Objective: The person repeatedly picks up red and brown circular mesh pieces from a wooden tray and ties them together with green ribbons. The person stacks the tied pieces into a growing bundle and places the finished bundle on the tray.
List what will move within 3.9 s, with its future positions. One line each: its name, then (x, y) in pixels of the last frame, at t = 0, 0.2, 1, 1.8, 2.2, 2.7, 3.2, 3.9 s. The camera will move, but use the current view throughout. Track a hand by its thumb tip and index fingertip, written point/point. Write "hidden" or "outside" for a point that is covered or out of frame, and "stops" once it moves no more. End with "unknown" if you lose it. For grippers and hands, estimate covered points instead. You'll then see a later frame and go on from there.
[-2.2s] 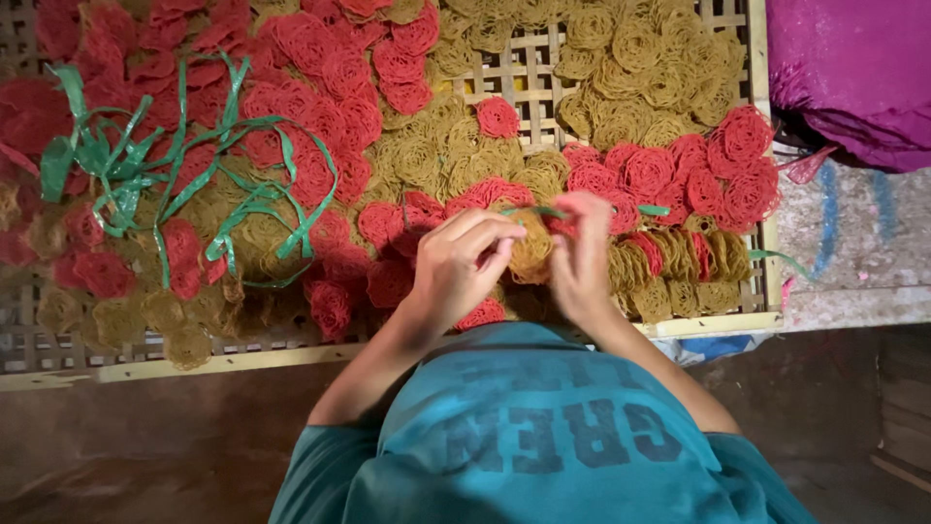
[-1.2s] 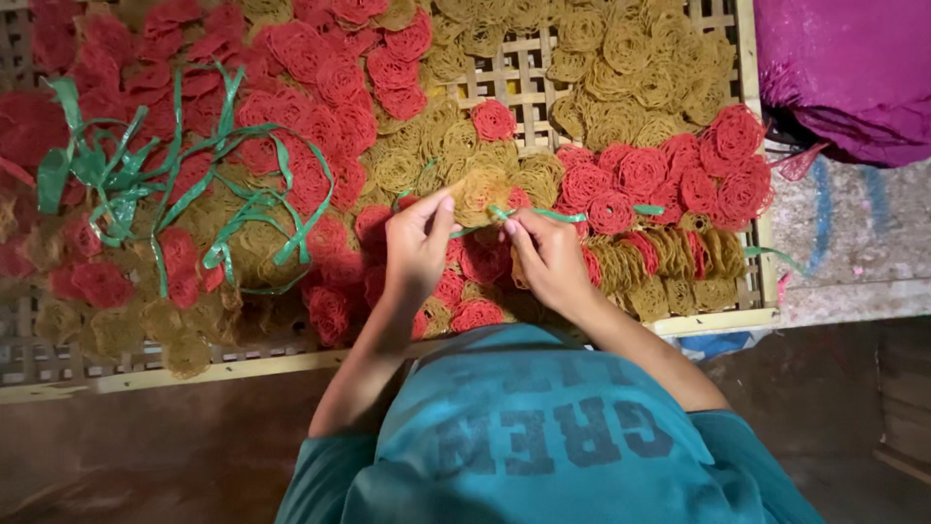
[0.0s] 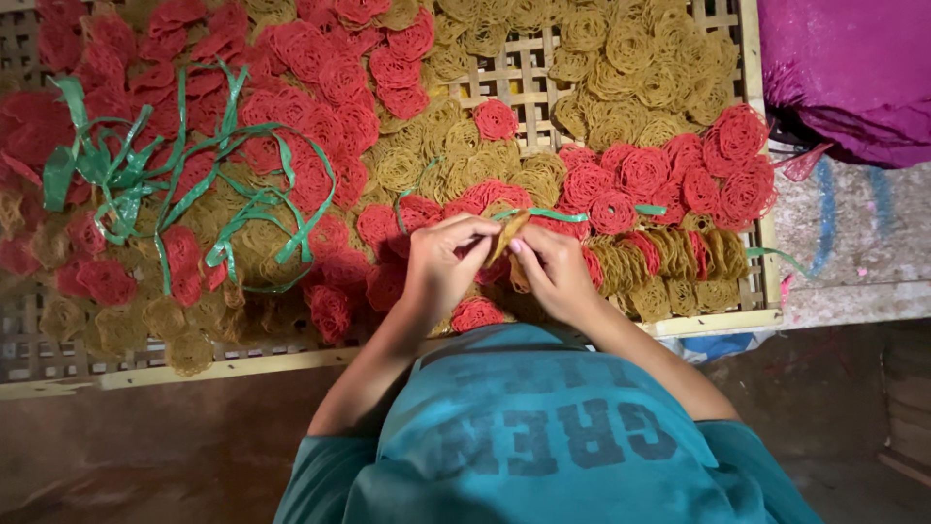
green ribbon: (541, 214) (530, 213) (505, 217) (553, 214) (547, 213) (548, 208) (521, 202) (498, 198)
brown mesh piece: (508, 236) (529, 257) hidden hidden hidden hidden hidden hidden
brown mesh piece: hidden hidden (418, 180) (512, 214) (509, 232) hidden hidden hidden
left hand: (492, 237)/(503, 226) (506, 244)/(515, 237) (400, 175)/(400, 166) (493, 221)/(502, 210) (501, 220)/(507, 217) (523, 175)/(533, 157) (475, 152)/(478, 111) (469, 175)/(464, 163)
right hand: (515, 239)/(513, 242) (567, 237)/(560, 203) (519, 236)/(515, 248) (515, 225)/(521, 231) (514, 232)/(511, 222) (546, 216)/(538, 222) (537, 214)/(522, 213) (510, 205)/(511, 207)

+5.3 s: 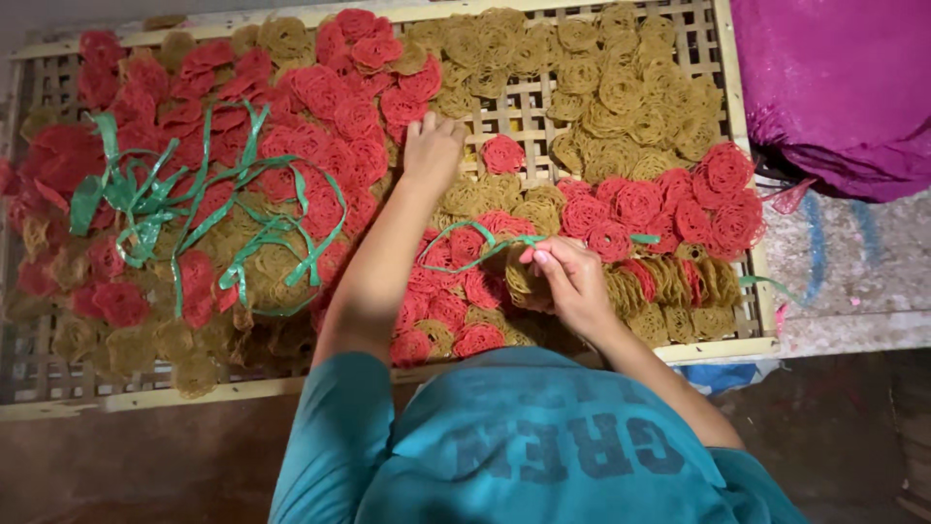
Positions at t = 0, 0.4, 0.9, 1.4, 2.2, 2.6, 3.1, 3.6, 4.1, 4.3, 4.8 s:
green ribbon: (502, 243) (501, 240) (497, 237) (501, 241) (455, 228) (474, 238) (496, 249) (491, 249) (492, 244) (493, 243) (451, 234)
brown mesh piece: hidden hidden (483, 196) (500, 227) (515, 247) hidden hidden hidden hidden hidden hidden
red mesh piece: hidden hidden hidden hidden hidden hidden (373, 155) (479, 229) (494, 234) (493, 236) (496, 247)
left hand: (452, 155)/(461, 129) (448, 124)/(448, 123) (460, 208)/(461, 187) (477, 238)/(476, 210) (492, 251)/(502, 244) (505, 234)/(513, 223) (367, 152)/(361, 133) (460, 228)/(472, 203) (474, 240)/(483, 211) (476, 242)/(483, 212) (475, 258)/(496, 225)
right hand: (538, 252)/(529, 260) (537, 252)/(528, 256) (518, 240)/(517, 246) (512, 247)/(519, 254) (527, 262)/(517, 237) (536, 256)/(531, 257) (546, 258)/(534, 262) (505, 248)/(507, 252) stops

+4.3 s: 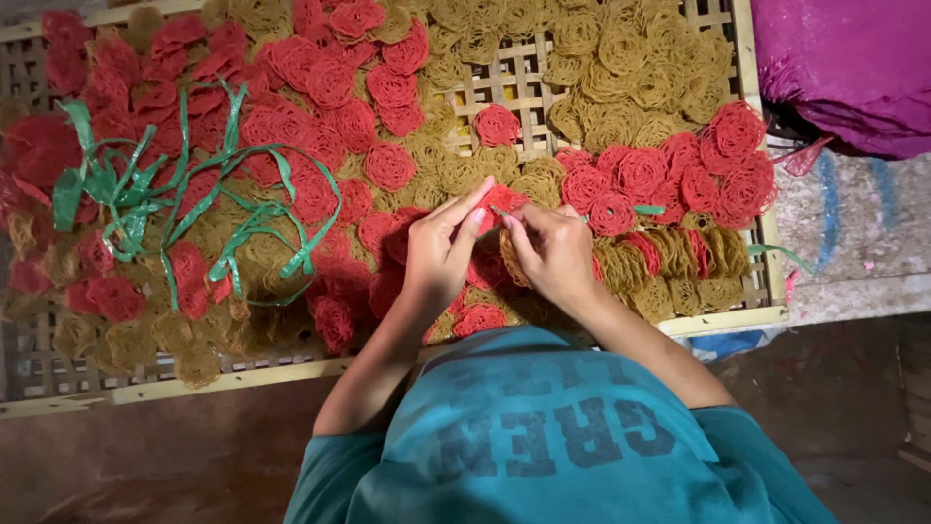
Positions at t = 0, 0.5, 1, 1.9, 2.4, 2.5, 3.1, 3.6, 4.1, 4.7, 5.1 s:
green ribbon: (498, 213) (454, 205) (453, 203) (493, 219) (501, 215) (501, 215) (458, 203) (447, 207) (479, 226) (486, 228) (482, 218)
red mesh piece: (498, 205) (502, 217) (510, 224) hidden hidden hidden hidden hidden hidden hidden hidden
red mesh piece: (388, 164) (388, 164) (388, 164) (424, 163) (483, 208) (485, 209) (505, 219) (512, 242) hidden hidden hidden
red mesh piece: (349, 199) (349, 199) (349, 199) (349, 199) (349, 199) (349, 199) (349, 199) (349, 199) (347, 196) (479, 210) (503, 211)
left hand: (480, 212)/(487, 180) (480, 229)/(501, 193) (493, 224)/(503, 215) (423, 172)/(424, 144) (473, 215)/(492, 188) (473, 218)/(493, 186) (478, 231)/(509, 207) (495, 230)/(507, 220) (363, 210)/(346, 183) (460, 203)/(467, 178) (489, 225)/(495, 194)
right hand: (507, 219)/(514, 224) (508, 220)/(517, 225) (529, 233)/(520, 209) (521, 228)/(512, 230) (512, 220)/(516, 225) (512, 220)/(515, 225) (513, 227)/(521, 234) (540, 226)/(532, 203) (529, 234)/(528, 243) (501, 231)/(510, 234) (498, 228)/(506, 228)

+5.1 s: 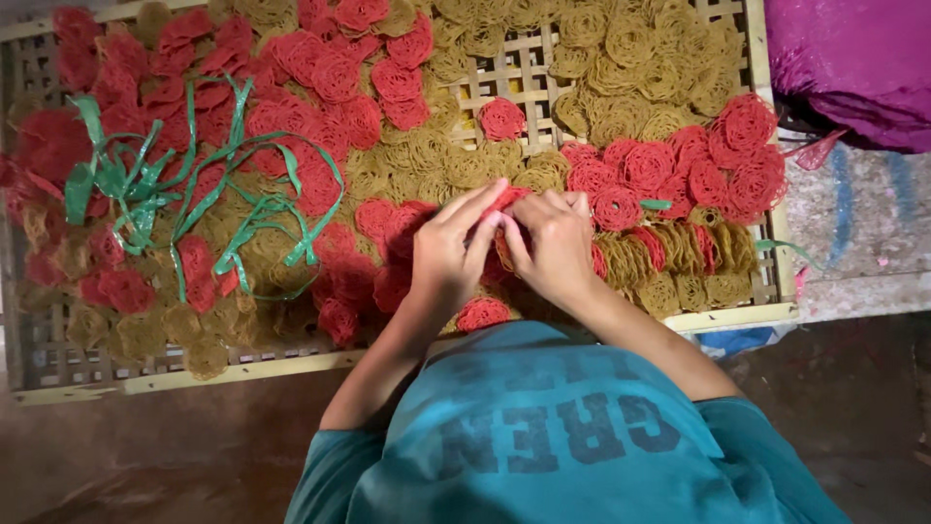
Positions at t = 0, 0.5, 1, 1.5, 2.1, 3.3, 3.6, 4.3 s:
strung bundle of red and brown mesh pieces: (636, 252) (654, 248) (662, 238) (629, 232) (591, 224) (527, 157) (523, 163) (544, 180)
green ribbon: (485, 210) (480, 196) (537, 204) (506, 193) (441, 176) (341, 165) (327, 142) (548, 113)
red mesh piece: (505, 201) (519, 231) (548, 248) (529, 229) (490, 200) hidden hidden hidden
left hand: (492, 217)/(498, 185) (492, 222)/(501, 212) (510, 232)/(515, 201) (504, 222)/(513, 221) (463, 191)/(473, 190) (338, 161)/(346, 156) (346, 139)/(356, 131) (533, 131)/(548, 130)
right hand: (501, 220)/(510, 219) (525, 229)/(526, 211) (529, 234)/(532, 228) (779, 230)/(812, 227) (789, 234)/(799, 210) (737, 125)/(726, 135) (713, 104)/(717, 111) (574, 122)/(570, 97)

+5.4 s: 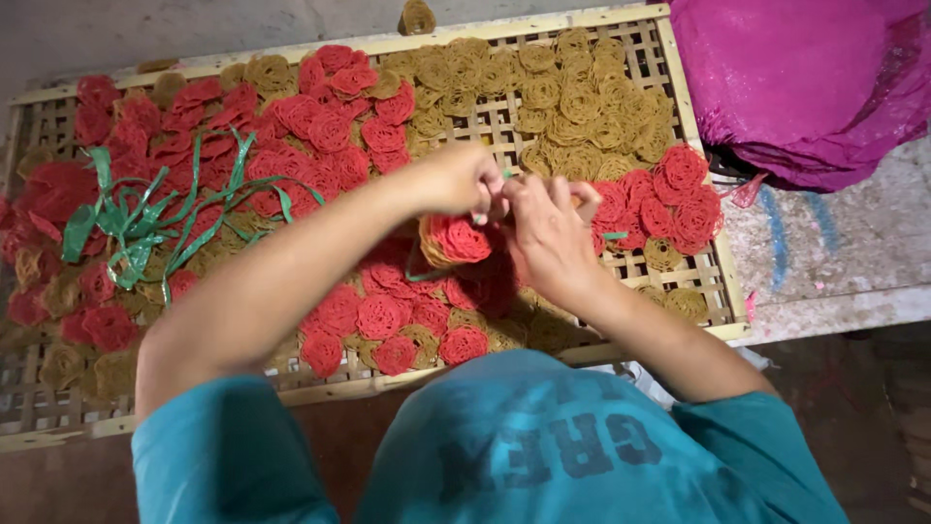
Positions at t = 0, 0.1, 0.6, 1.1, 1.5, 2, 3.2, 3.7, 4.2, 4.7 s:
strung bundle of red and brown mesh pieces: (473, 242) (484, 234) (486, 233) (487, 220) (481, 225) (495, 245) (490, 264) (479, 269) stops
green ribbon: (508, 176) (493, 205) (500, 214) (483, 212) (513, 243) (530, 243) (494, 235) (491, 202) (503, 241) (508, 244)
left hand: (486, 209)/(497, 210) (505, 201)/(511, 199) (511, 186)/(517, 181) (472, 182)/(478, 182) (453, 189)/(457, 178) (438, 229)/(447, 221) (486, 236)/(499, 235) (482, 232)/(491, 228) (492, 240)/(494, 235) (473, 242)/(481, 241)
right hand: (506, 228)/(509, 192) (506, 218)/(519, 192) (511, 209)/(517, 200) (511, 238)/(503, 241) (503, 248)/(501, 244) (557, 239)/(557, 243) (512, 213)/(514, 210) (507, 238)/(486, 219) (528, 208)/(523, 208) (497, 248)/(476, 233)

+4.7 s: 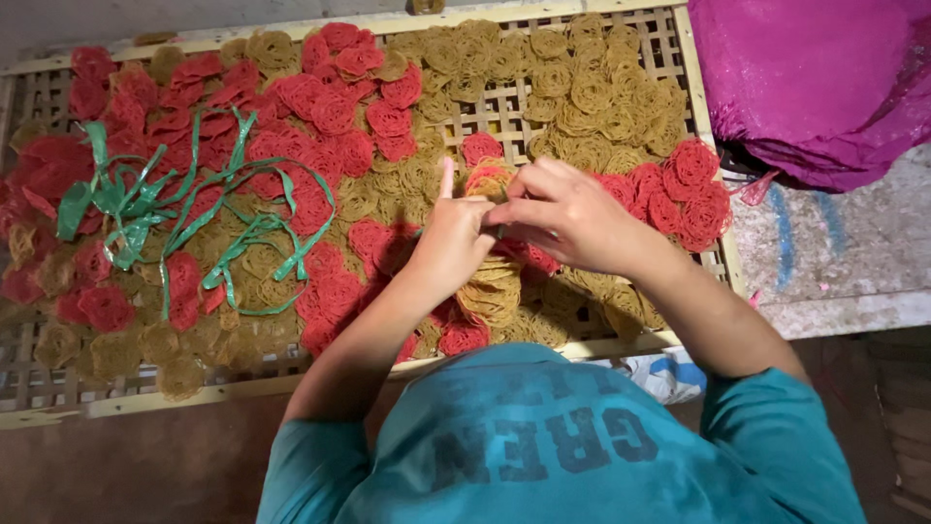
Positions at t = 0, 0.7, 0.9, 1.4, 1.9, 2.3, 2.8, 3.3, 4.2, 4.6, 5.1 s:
green ribbon: (522, 234) (529, 239) (516, 220) (518, 229) (525, 239) (522, 240) (518, 241) (492, 226) (531, 250) (520, 288) (498, 287)
left hand: (485, 230)/(494, 230) (496, 230)/(499, 229) (511, 226)/(509, 220) (504, 223)/(507, 223) (504, 220)/(513, 211) (496, 223)/(502, 220) (486, 233)/(490, 224) (474, 216)/(474, 213) (440, 218)/(482, 226) (443, 221)/(491, 221) (436, 242)/(474, 238)
right hand: (512, 238)/(491, 223) (519, 231)/(513, 217) (518, 219)/(522, 212) (518, 230)/(518, 218) (522, 222)/(526, 220) (510, 213)/(514, 210) (485, 253)/(507, 223) (518, 232)/(521, 227) (507, 243)/(503, 227) (509, 254)/(508, 237) (521, 248)/(516, 182)

